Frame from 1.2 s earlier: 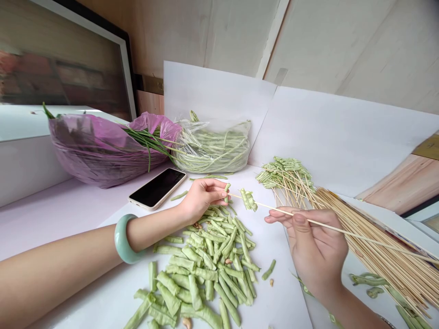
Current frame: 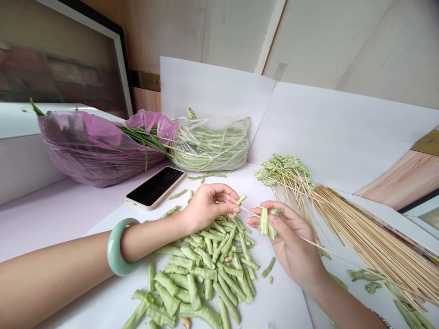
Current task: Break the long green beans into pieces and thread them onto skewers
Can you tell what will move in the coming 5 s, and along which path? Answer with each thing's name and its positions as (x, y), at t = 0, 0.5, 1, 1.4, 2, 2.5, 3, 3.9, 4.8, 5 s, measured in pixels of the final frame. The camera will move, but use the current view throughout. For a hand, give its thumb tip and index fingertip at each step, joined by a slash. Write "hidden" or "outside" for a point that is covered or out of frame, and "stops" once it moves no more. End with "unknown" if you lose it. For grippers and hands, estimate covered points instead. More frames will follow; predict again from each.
bamboo skewer with bean pieces: (302, 239) (303, 240) (304, 246) (306, 245) (308, 250) (308, 252) (318, 237) (312, 255) stops
curved green bean piece: (239, 202) (247, 210) (252, 215) (252, 207) (254, 211) (254, 214) (240, 191) (247, 206) (249, 209) (251, 212)
left hand: (246, 210)/(239, 203) (253, 221)/(246, 210) (254, 228)/(249, 217) (253, 219)/(251, 208) (255, 221)/(250, 218) (255, 226)/(250, 220) (244, 199)/(242, 199) (249, 216)/(249, 207) (252, 222)/(249, 214) (253, 224)/(251, 217)
right hand: (269, 214)/(264, 206) (260, 220)/(260, 222) (259, 223)/(257, 230) (261, 220)/(260, 224) (262, 221)/(263, 235) (260, 223)/(260, 239) (272, 211)/(274, 223) (261, 224)/(261, 234) stops

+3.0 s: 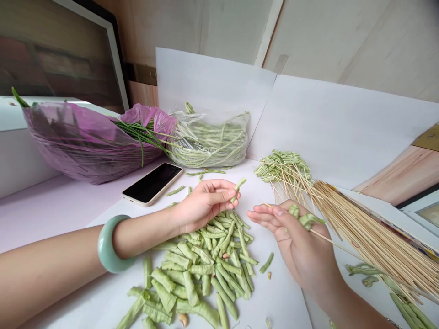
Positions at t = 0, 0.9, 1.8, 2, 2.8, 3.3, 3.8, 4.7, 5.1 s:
bamboo skewer with bean pieces: (317, 233) (311, 252) (309, 253) (309, 254) (306, 220) (299, 217) (297, 221) (293, 222) (289, 224)
curved green bean piece: (238, 187) (245, 202) (247, 205) (249, 208) (239, 188) (230, 184) (231, 188) (230, 192) (228, 199)
left hand: (242, 195)/(240, 195) (247, 212)/(247, 203) (250, 218)/(247, 210) (251, 220)/(249, 213) (241, 198)/(238, 192) (235, 192)/(230, 186) (238, 197)/(232, 192) (235, 195)/(230, 193) (237, 202)/(229, 202)
right hand: (270, 207)/(272, 219) (259, 220)/(259, 230) (260, 223)/(257, 232) (258, 222)/(256, 231) (273, 203)/(274, 200) (269, 203)/(284, 214) (266, 206)/(283, 217) (261, 204)/(275, 216) (256, 208)/(270, 219)

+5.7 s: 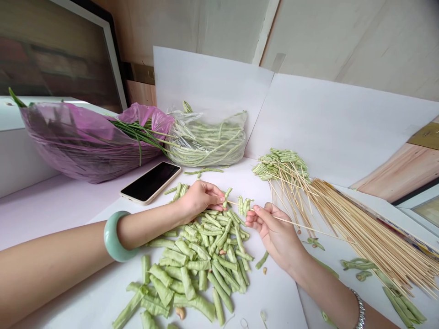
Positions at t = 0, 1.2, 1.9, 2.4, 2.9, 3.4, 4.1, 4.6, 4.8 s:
bamboo skewer with bean pieces: (285, 220) (285, 223) (297, 205) (295, 206) (297, 208) (297, 210) (292, 216) stops
curved green bean piece: (226, 196) (236, 200) (253, 188) (252, 191) (252, 192) (250, 194) stops
straight green bean piece: hidden hidden hidden (231, 213) (222, 191) (217, 197) (226, 193) stops
left hand: (233, 200)/(226, 200) (239, 207)/(234, 202) (226, 212)/(242, 220) (222, 208)/(236, 214) (227, 175)/(224, 189) (229, 182)/(227, 194) (232, 195)/(227, 190) (229, 199)/(229, 187) (230, 198)/(229, 188)
right hand: (253, 207)/(267, 216) (253, 207)/(267, 218) (274, 192)/(285, 204) (272, 194)/(284, 205) (272, 195)/(286, 208) (273, 198)/(286, 211) (271, 202)/(283, 218) (274, 203)/(284, 219) (275, 203)/(285, 219)

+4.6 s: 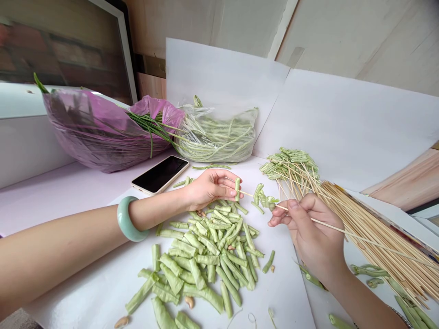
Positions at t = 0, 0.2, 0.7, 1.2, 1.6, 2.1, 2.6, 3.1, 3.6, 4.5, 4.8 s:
bamboo skewer with bean pieces: (309, 218) (308, 218) (308, 218) (305, 222) (300, 221) (304, 217) (312, 211) (311, 212) (310, 214) (310, 215) (305, 219)
straight green bean piece: (237, 189) (237, 188) (238, 188) (239, 191) (240, 193) (249, 194) (257, 189) (255, 191) (253, 192) (253, 193) (251, 196)
short green bean piece: hidden hidden hidden hidden hidden hidden (231, 190) (234, 188) (239, 185) (238, 186) (237, 189)
left hand: (240, 195)/(240, 183) (241, 194)/(240, 184) (241, 195)/(238, 188) (244, 201)/(240, 191) (246, 204)/(242, 194) (243, 190)/(240, 187) (220, 195)/(236, 202) (230, 193)/(233, 191) (246, 194)/(240, 194) (245, 194)/(238, 191) (245, 197)/(237, 193)
right hand: (288, 201)/(297, 218) (289, 201)/(298, 218) (289, 202)/(298, 220) (282, 206)/(291, 221) (277, 205)/(286, 221) (280, 198)/(289, 212) (289, 192)/(299, 207) (287, 194)/(298, 208) (287, 197)/(295, 212) (287, 199)/(296, 213) (283, 202)/(292, 216)

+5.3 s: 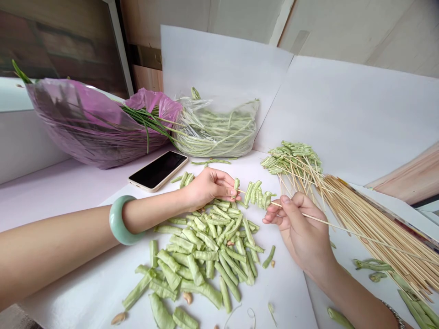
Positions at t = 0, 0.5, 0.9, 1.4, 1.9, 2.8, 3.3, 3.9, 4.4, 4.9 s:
bamboo skewer with bean pieces: (304, 214) (295, 211) (291, 210) (289, 210) (289, 210) (284, 183) (272, 181) (248, 197) stops
curved green bean piece: (254, 191) (252, 194) (250, 193) (248, 193) (248, 194) (238, 173) (234, 167) (234, 177) stops
straight green bean piece: (248, 193) (245, 196) (244, 194) (242, 194) (242, 195) (234, 173) (229, 168) (230, 174) (232, 173) (233, 172)
short green bean piece: (236, 186) (234, 190) (234, 189) (233, 190) (234, 190) (225, 169) (222, 162) (228, 163) (231, 162) (234, 166)
left hand: (245, 194)/(238, 190) (243, 198)/(236, 193) (244, 197)/(235, 192) (245, 199)/(234, 193) (245, 199)/(234, 193) (226, 175)/(226, 173) (224, 167)/(226, 167) (228, 164)/(227, 168) (231, 163)/(232, 167) (234, 168)/(236, 171)
right hand: (279, 197)/(289, 213) (272, 196)/(283, 208) (270, 196)/(281, 208) (268, 197)/(281, 209) (268, 197)/(280, 209) (306, 179)/(311, 184) (297, 190)/(302, 195) (260, 217)/(251, 220) (259, 213)/(250, 217) (260, 213)/(252, 219)

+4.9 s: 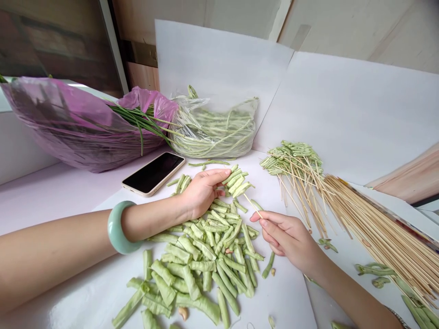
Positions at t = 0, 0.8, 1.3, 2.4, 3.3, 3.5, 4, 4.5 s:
bamboo skewer with bean pieces: (248, 198) (246, 197) (252, 203) (252, 204) (250, 205) (249, 202) (266, 193) (252, 201)
curved green bean piece: (235, 180) (235, 177) (238, 176) (244, 186) (243, 188) (242, 187) (261, 176) (245, 187)
straight green bean piece: (232, 175) (231, 174) (233, 172) (235, 171) (237, 186) (237, 184) (257, 172) (239, 184)
short green bean piece: (233, 169) (229, 170) (230, 169) (231, 169) (233, 168) (237, 175) (255, 167) (236, 181)
left hand: (233, 171)/(235, 174) (243, 182)/(241, 179) (249, 188)/(246, 188) (240, 176)/(238, 182) (237, 172)/(237, 181) (243, 177)/(238, 188) (234, 206)/(242, 206) (226, 164)/(226, 168)
right hand: (260, 219)/(252, 224) (259, 217)/(250, 222) (259, 216)/(250, 221) (260, 217)/(249, 223) (258, 215)/(247, 224) (260, 213)/(247, 225) (273, 206)/(259, 211) (265, 216)/(258, 228)

